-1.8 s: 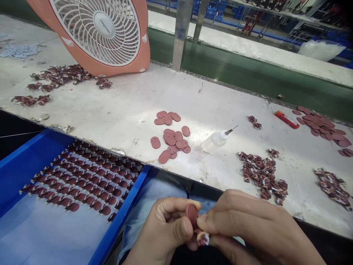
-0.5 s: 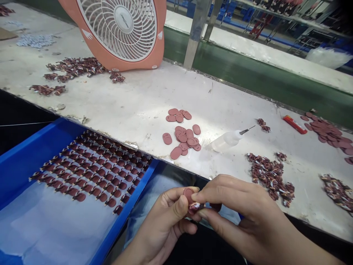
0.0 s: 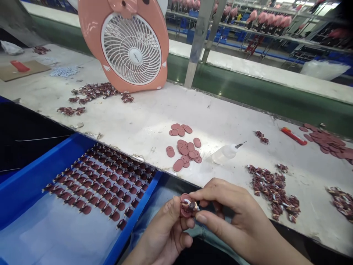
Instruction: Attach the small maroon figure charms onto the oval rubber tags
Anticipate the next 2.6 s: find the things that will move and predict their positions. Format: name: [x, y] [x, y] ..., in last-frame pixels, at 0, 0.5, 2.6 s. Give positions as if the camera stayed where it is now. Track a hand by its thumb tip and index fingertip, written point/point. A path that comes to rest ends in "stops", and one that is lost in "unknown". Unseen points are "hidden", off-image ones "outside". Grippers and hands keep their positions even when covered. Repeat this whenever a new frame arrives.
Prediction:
maroon oval rubber tag: [186, 205] [191, 201] hidden
left hand: [181, 197]/[188, 203] [180, 197]/[194, 196] [100, 207]/[95, 202]
right hand: [198, 212]/[189, 200] [203, 212]/[196, 208] unknown

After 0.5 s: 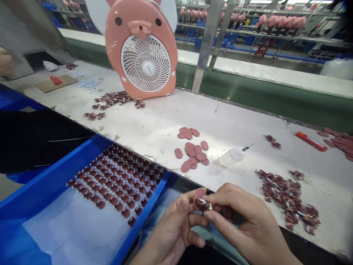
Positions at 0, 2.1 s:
left hand: [188, 194]/[202, 196] [115, 201]/[111, 197]

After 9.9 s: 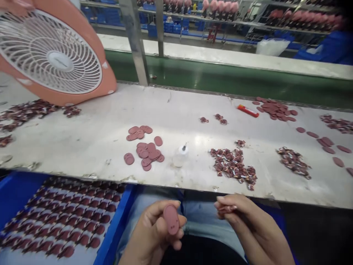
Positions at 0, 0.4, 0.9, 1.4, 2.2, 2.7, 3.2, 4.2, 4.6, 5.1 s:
maroon oval rubber tag: [171, 219] [159, 228] [160, 226] [159, 227] [154, 231] [150, 235] [147, 233] [138, 209] [151, 199] [153, 202]
small maroon figure charm: [226, 210] [172, 224] [165, 226] [162, 230] hidden hidden [155, 251] [140, 228] [149, 227] [161, 225]
left hand: [167, 213]/[176, 207] [155, 223]/[169, 223] [154, 224]/[167, 223] [153, 221]/[166, 218] unknown
right hand: [229, 215]/[219, 204] [176, 231]/[162, 226] [174, 230]/[160, 233] [173, 229]/[167, 244] unknown

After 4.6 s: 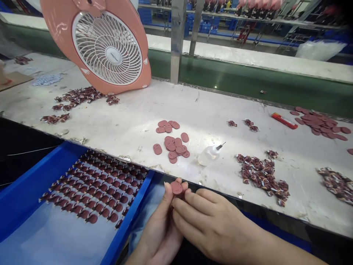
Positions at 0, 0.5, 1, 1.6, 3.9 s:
maroon oval rubber tag: [176, 188] [179, 191] [182, 221] [183, 224] [182, 210]
small maroon figure charm: [184, 210] [198, 211] [214, 212] [196, 222] [190, 225]
left hand: [172, 188]/[179, 182] [175, 187]/[183, 186] [174, 218]/[186, 208] [182, 217]/[193, 222] [183, 214]/[186, 204]
right hand: [183, 223]/[171, 212] [187, 224]/[181, 218] [217, 215]/[204, 203] [201, 229]/[192, 225] [197, 222]/[186, 222]

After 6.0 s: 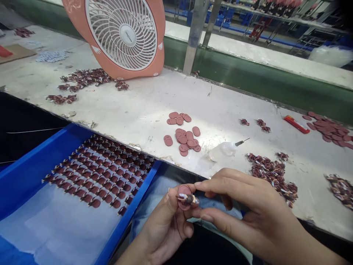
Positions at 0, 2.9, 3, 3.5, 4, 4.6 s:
maroon oval rubber tag: [184, 197] [91, 216] [92, 215] hidden hidden hidden
small maroon figure charm: [189, 199] [87, 221] [88, 220] hidden hidden hidden
clear glue bottle with needle tip: [223, 152] [223, 152] [223, 152] [223, 152] [223, 152] [233, 157]
left hand: [175, 188]/[187, 199] [99, 209]/[95, 212] [100, 209]/[95, 212] [105, 199]/[102, 201] [106, 195]/[104, 193] [169, 172]/[176, 167]

